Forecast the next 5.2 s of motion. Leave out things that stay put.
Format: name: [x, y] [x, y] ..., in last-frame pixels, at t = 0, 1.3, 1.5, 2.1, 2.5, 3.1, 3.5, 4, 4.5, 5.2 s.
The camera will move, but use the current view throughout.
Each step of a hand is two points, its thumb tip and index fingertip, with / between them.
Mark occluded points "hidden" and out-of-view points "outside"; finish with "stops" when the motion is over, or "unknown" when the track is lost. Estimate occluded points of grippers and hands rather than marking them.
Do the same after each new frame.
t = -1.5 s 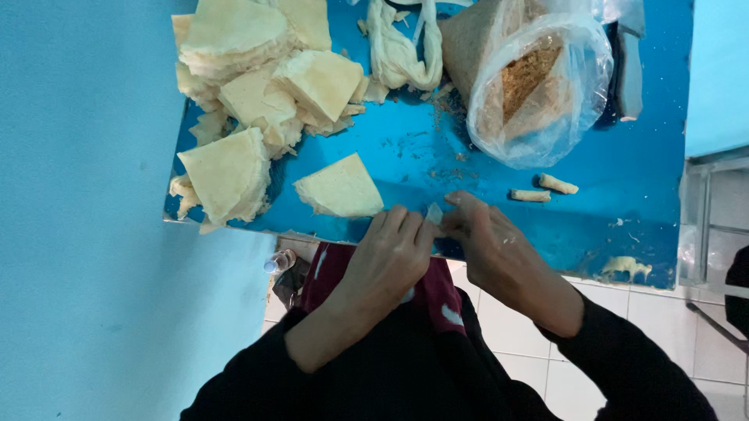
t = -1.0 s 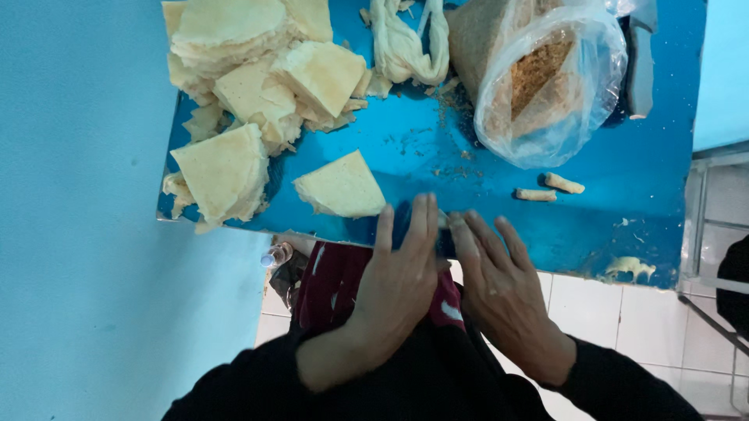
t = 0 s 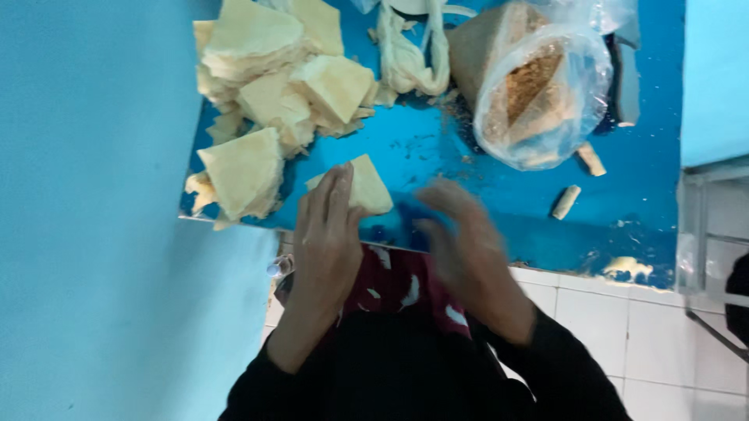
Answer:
thin pastry wrapper: hidden [615, 153] [462, 222] [453, 234] [450, 232] [452, 230] [452, 230] [452, 230] [449, 231] [456, 229]
left hand: [356, 208]/[347, 169] [359, 202]/[346, 176] [399, 239]/[413, 218] [428, 265]/[424, 251] [427, 260]/[431, 244] [424, 258]/[428, 244] [425, 255]/[426, 242] [424, 248]/[412, 231] [425, 244]/[416, 240] [436, 255]/[436, 236]
right hand: [426, 224]/[429, 196] [587, 187]/[616, 171] [476, 239]/[472, 226] [653, 319]/[608, 295] [490, 234]/[448, 210] [566, 204]/[529, 173] [502, 99]/[547, 51] [476, 202]/[499, 170] [483, 255]/[467, 224] [489, 236]/[489, 199]

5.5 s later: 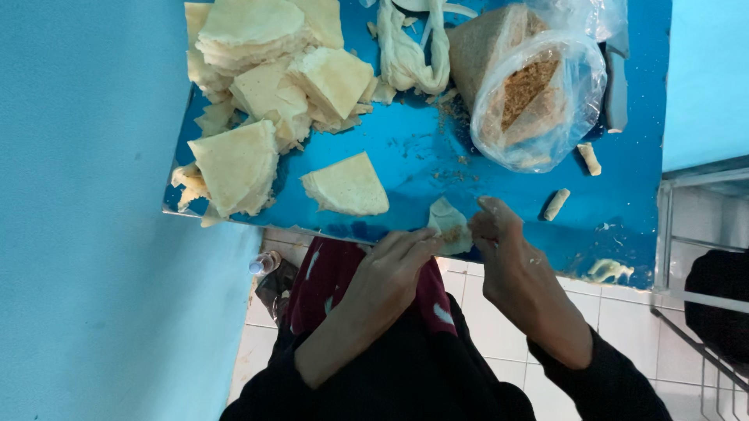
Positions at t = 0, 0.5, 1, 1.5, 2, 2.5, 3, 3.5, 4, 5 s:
thin pastry wrapper: [449, 228] [444, 225] [439, 216] [438, 217] [437, 214] [439, 196] [557, 180] [564, 186] stops
thin pastry wrapper: hidden hidden hidden hidden hidden hidden hidden [338, 183] [361, 181] [447, 236]
left hand: [420, 262]/[437, 241] [429, 253]/[438, 232] [430, 248]/[438, 227] [430, 228]/[430, 228] [419, 244]/[423, 226] [449, 213]/[435, 154] [320, 212]/[316, 198] [328, 229]/[326, 200] [336, 237]/[346, 198] [417, 264]/[430, 243]
right hand: [485, 246]/[488, 203] [460, 263]/[462, 214] [451, 232]/[450, 188] [453, 229]/[449, 180] [460, 232]/[453, 198] [472, 230]/[458, 181] [555, 192]/[567, 164] [352, 198]/[352, 155] [392, 171]/[403, 144] [483, 239]/[440, 211]

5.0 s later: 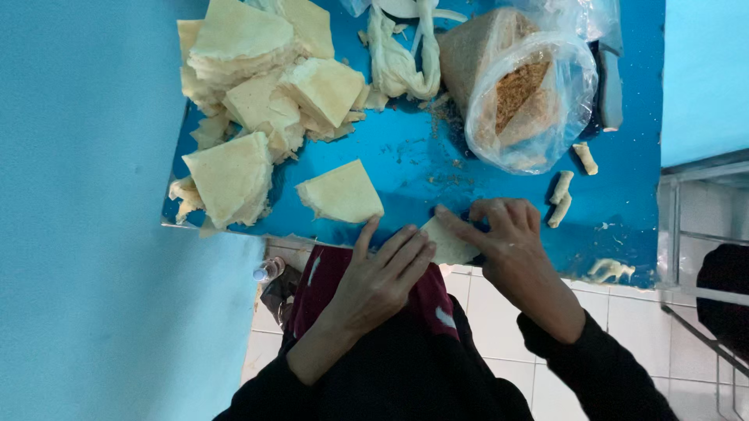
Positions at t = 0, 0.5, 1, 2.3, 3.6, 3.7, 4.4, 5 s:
left hand: [418, 266]/[430, 246] [422, 247]/[430, 240] [420, 236]/[432, 221] [428, 246]/[423, 238] [371, 201]/[363, 180] [403, 245]/[416, 224] [417, 248]/[406, 238] [413, 242]/[406, 245]
right hand: [483, 240]/[439, 213] [451, 267]/[448, 219] [460, 237]/[467, 202] [440, 252]/[456, 201] [443, 247]/[447, 213] [487, 205]/[508, 168] [491, 111]/[519, 57] [441, 245]/[452, 203]

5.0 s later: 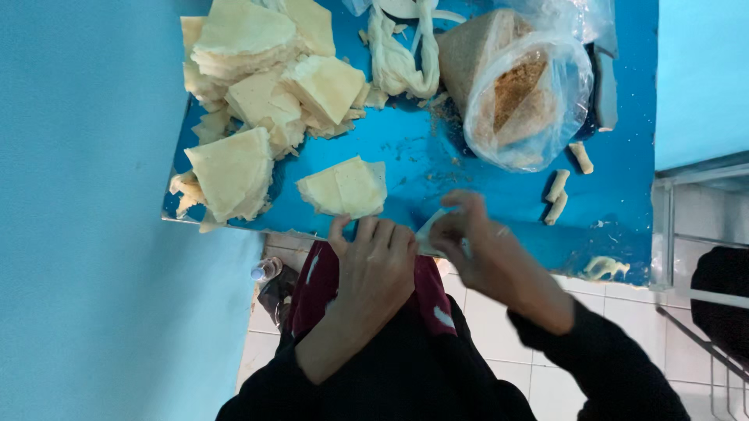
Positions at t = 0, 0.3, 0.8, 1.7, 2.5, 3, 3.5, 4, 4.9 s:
thin pastry wrapper: [434, 233] [438, 235] [446, 236] [452, 235] [448, 235] [448, 233] [446, 231] [440, 226] [441, 218]
left hand: [412, 241]/[404, 244] [412, 240]/[405, 241] [423, 244]/[419, 238] [428, 263]/[439, 246] [426, 267]/[438, 247] [427, 263]/[436, 247] [429, 256]/[439, 237] [431, 254]/[434, 246] [426, 249]/[428, 239]
right hand: [440, 244]/[451, 202] [468, 257]/[457, 222] [482, 246]/[481, 207] [482, 249]/[492, 197] [472, 249]/[476, 203] [476, 245]/[474, 196] [462, 261]/[470, 207] [454, 243]/[457, 198] [458, 241]/[452, 204]

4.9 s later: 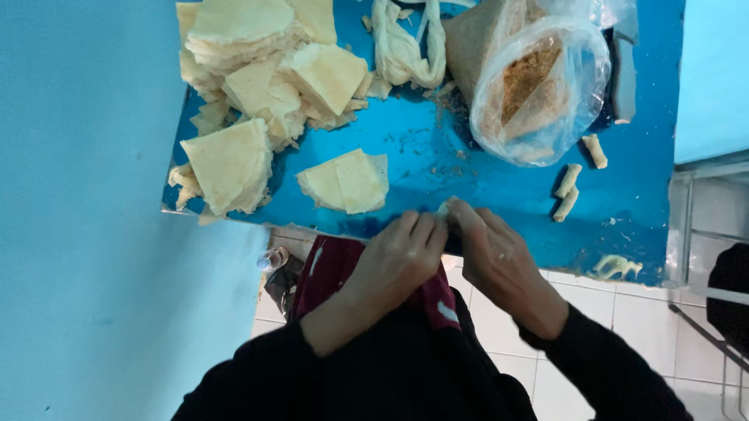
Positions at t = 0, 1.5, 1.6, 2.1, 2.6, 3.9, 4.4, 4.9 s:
thin pastry wrapper: [446, 213] [554, 161] stops
thin pastry wrapper: [359, 181] [363, 184] [385, 187] [456, 202] [497, 174] [440, 227] stops
thin pastry wrapper: hidden hidden hidden [433, 205] [367, 208] [324, 189] stops
left hand: [431, 244]/[433, 234] [360, 183]/[354, 179] [375, 185]/[371, 181] [430, 184]/[431, 194] [371, 171]/[377, 165] [412, 257]/[416, 244] [417, 256]/[422, 243] [418, 253]/[421, 240]
right hand: [464, 235]/[458, 198] [411, 211]/[442, 152] [398, 190]/[422, 126] [479, 187]/[493, 138] [518, 183]/[546, 127] [509, 248]/[460, 217] [485, 244]/[447, 211] [528, 116]/[536, 78]

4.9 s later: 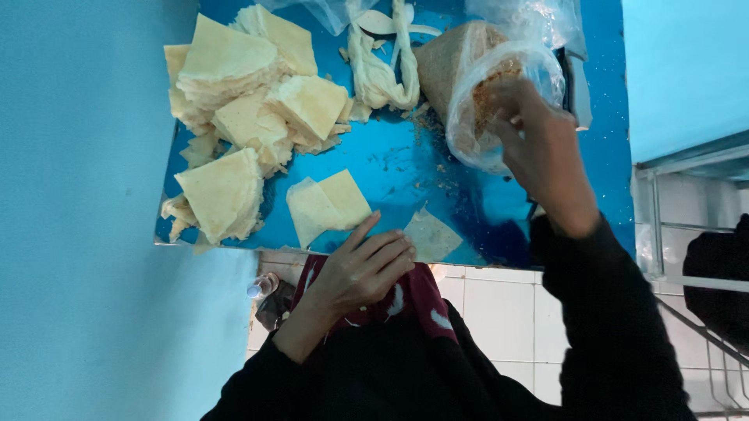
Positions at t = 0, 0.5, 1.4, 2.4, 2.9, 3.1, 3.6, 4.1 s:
left hand: [408, 266]/[410, 253] [406, 253]/[396, 243] [405, 249]/[397, 245] [406, 265]/[419, 245] [415, 264]/[422, 248] [413, 266]/[419, 251] [416, 244]/[419, 231] [413, 253]/[416, 239]
right hand: [498, 129]/[502, 94] [477, 102]/[508, 59] [465, 252]/[439, 218] [477, 246]/[468, 203] [453, 247]/[459, 202] [450, 248]/[454, 205] [434, 242]/[420, 188] [441, 246]/[434, 215]

